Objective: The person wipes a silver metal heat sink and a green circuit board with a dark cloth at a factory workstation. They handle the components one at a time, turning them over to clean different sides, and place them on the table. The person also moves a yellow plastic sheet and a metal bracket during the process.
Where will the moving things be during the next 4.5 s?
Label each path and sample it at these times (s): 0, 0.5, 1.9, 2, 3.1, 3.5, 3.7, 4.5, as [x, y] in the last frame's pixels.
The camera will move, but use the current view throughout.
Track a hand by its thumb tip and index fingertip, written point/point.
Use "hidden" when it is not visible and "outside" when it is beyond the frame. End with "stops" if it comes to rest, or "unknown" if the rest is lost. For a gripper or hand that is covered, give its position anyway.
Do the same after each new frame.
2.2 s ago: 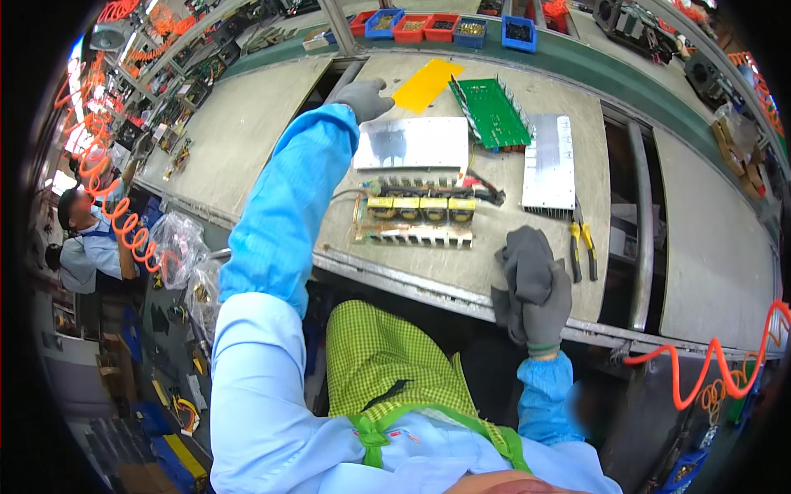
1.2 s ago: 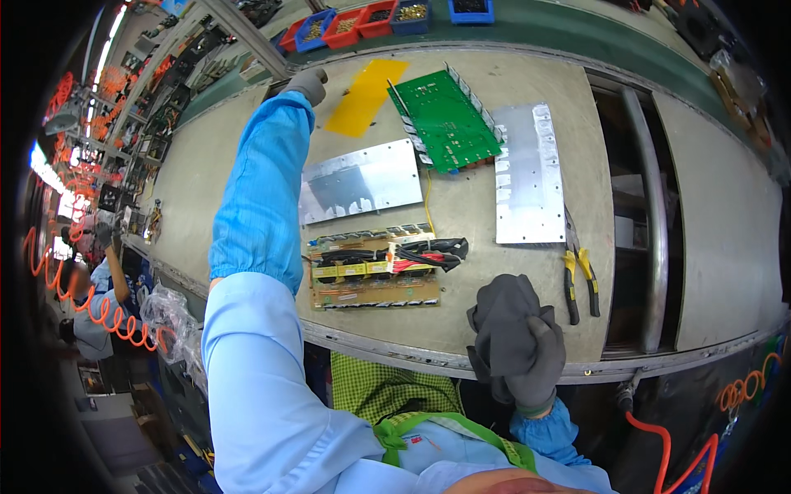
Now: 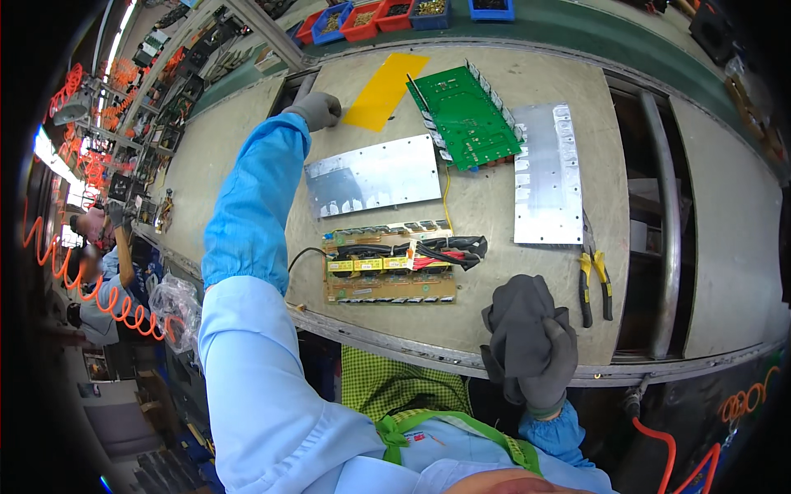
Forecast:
dark grey cloth: [520, 325] [519, 327] [508, 332] [508, 332] [525, 342] [523, 345] [535, 341] [517, 344]
left hand: [331, 120]/[334, 115] [388, 120]/[390, 116] [407, 49]/[405, 44] [403, 46]/[401, 43] [386, 49]/[373, 52] [362, 40]/[361, 45] [319, 62]/[324, 56] [214, 333]/[211, 320]
right hand: [516, 348]/[547, 321] [516, 350]/[546, 324] [502, 361]/[531, 332] [504, 361]/[533, 331] [528, 360]/[553, 341] [544, 353]/[555, 334] [535, 342]/[550, 315] [505, 341]/[520, 303]

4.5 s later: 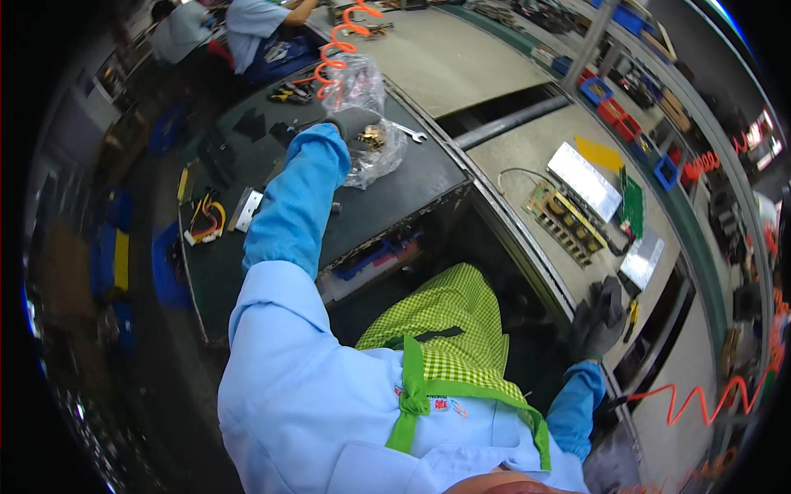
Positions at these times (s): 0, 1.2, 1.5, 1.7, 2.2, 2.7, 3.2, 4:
dark grey cloth: [596, 311] [594, 306] [598, 312] [602, 314] [611, 310] [606, 300] [606, 300] [609, 269]
silver metal heat sink: [585, 180] [585, 180] [585, 180] [585, 180] [585, 180] [584, 183] [594, 181] [510, 163]
left hand: [364, 132]/[370, 123] [521, 190]/[517, 182] [531, 219]/[527, 214] [536, 222]/[534, 217] [542, 234]/[543, 229] [564, 145]/[559, 156] [575, 154]/[572, 161] [480, 164]/[479, 155]
right hand: [600, 301]/[610, 292] [600, 312]/[614, 309] [607, 316]/[619, 314] [625, 320]/[624, 315] [627, 316]/[630, 311] [592, 314]/[608, 305] [592, 314]/[608, 305] [610, 282]/[628, 279]

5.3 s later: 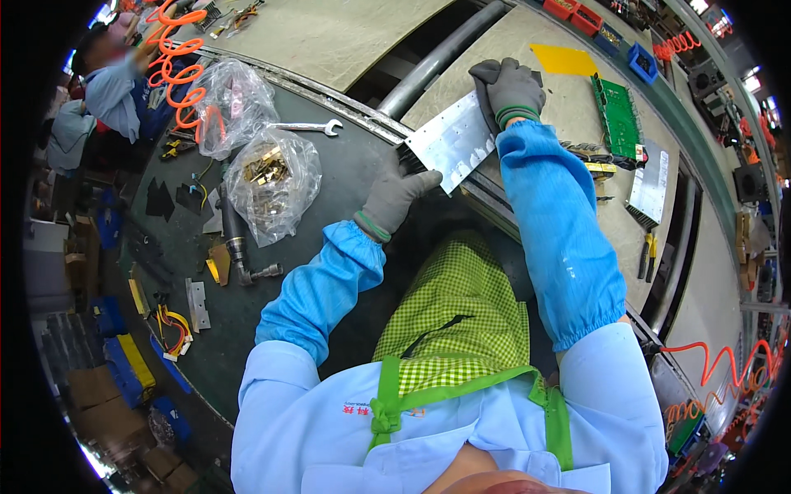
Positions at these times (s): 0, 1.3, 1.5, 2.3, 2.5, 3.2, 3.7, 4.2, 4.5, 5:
dark grey cloth: [489, 84] [503, 94] [466, 114] [476, 87] [425, 116] [543, 102] [568, 108] [439, 143] [477, 124] [545, 162]
silver metal heat sink: [454, 141] [452, 131] [451, 131] [456, 141] [467, 128] [471, 141] [489, 160] [450, 125] [448, 132] [429, 121]
left hand: [436, 174]/[424, 146] [414, 140]/[416, 140] [413, 140]/[416, 139] [419, 146]/[417, 145] [410, 146]/[416, 146] [436, 157]/[421, 141] [461, 216]/[470, 181] [401, 151]/[403, 141] [401, 144]/[407, 142] [382, 136]/[367, 126]
right hand: [490, 74]/[504, 67] [501, 88]/[518, 82] [465, 124]/[484, 106] [473, 93]/[488, 79] [423, 131]/[433, 108] [541, 72]/[552, 69] [589, 74]/[594, 67] [461, 159]/[456, 121] [474, 118]/[487, 105] [563, 163]/[576, 129]

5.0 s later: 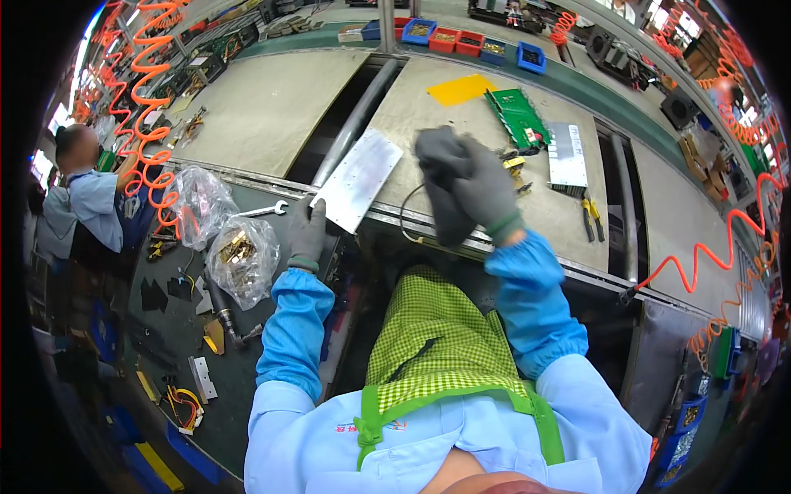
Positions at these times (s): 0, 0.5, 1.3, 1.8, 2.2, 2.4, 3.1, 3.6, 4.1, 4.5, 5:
dark grey cloth: [444, 177] [584, 242] [585, 245] [585, 244] [584, 246] [582, 249] [574, 226] [541, 236] [562, 209] [575, 202] [558, 206]
silver metal heat sink: [566, 156] [566, 156] [566, 156] [569, 150] [586, 158] [585, 195] [550, 230] [558, 225] [551, 229] stops
left hand: [322, 202]/[311, 198] [498, 223]/[497, 204] [562, 177]/[570, 186] [570, 167]/[565, 171] [581, 173]/[582, 174] [563, 225]/[559, 212] [534, 251]/[532, 246] stops
right hand: [457, 171]/[460, 141] [594, 234]/[606, 232] [594, 240]/[606, 236] [594, 240]/[604, 236] [595, 241]/[606, 237] [597, 241]/[607, 238] [581, 236]/[592, 213] [554, 252]/[558, 229] [564, 227]/[574, 207] [574, 212]/[584, 198] [561, 214]/[571, 200]

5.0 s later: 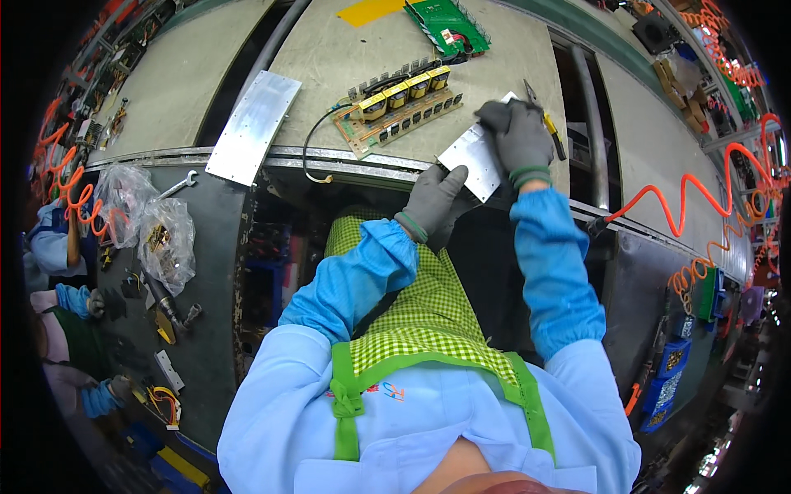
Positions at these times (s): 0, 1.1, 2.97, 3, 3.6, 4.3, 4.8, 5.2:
dark grey cloth: [498, 119] [510, 90] [498, 122] [488, 130] [512, 96] [482, 118] [515, 93] [518, 91]
left hand: [464, 169]/[464, 165] [478, 186]/[465, 164] [481, 190]/[462, 164] [481, 190]/[463, 166] [486, 189]/[461, 154] [490, 181]/[471, 157] stops
right hand: [503, 127]/[513, 111] [506, 86]/[524, 80] [491, 122]/[499, 101] [486, 133]/[493, 111] [511, 96]/[525, 84] [485, 127]/[493, 108] [516, 96]/[527, 83] [517, 95]/[529, 82]

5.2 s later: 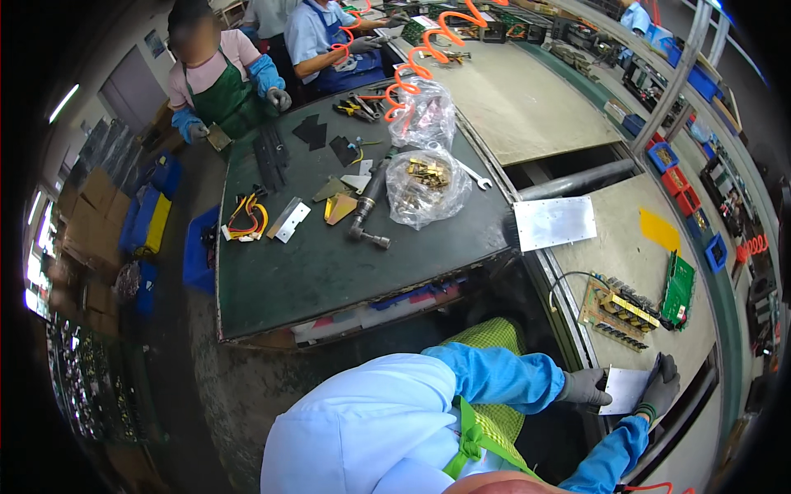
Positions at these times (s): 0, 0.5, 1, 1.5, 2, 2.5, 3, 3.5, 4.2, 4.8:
dark grey cloth: [665, 369] [665, 364] [660, 371] [662, 367] [656, 367] [655, 370] [636, 369] [664, 383] [665, 371] [636, 391]
silver metal heat sink: [633, 390] [632, 386] [622, 384] [618, 381] [612, 378] [625, 393] [633, 387] [630, 398] [626, 386] [615, 398]
left hand: [608, 401]/[612, 381] [609, 399]/[615, 382] [600, 395]/[604, 381] [597, 381]/[599, 369] [587, 383]/[591, 367] [605, 400]/[614, 377] [609, 399]/[605, 382] [607, 402]/[612, 385] [603, 390]/[603, 376] [602, 402]/[607, 390]
right hand: [663, 372]/[675, 370] [666, 363]/[672, 365] [655, 364]/[658, 359] [656, 365]/[663, 369] [654, 357]/[659, 360] [650, 372]/[666, 362] [637, 374]/[650, 370] [658, 378]/[663, 370] [664, 378]/[673, 378] [632, 399]/[648, 395]

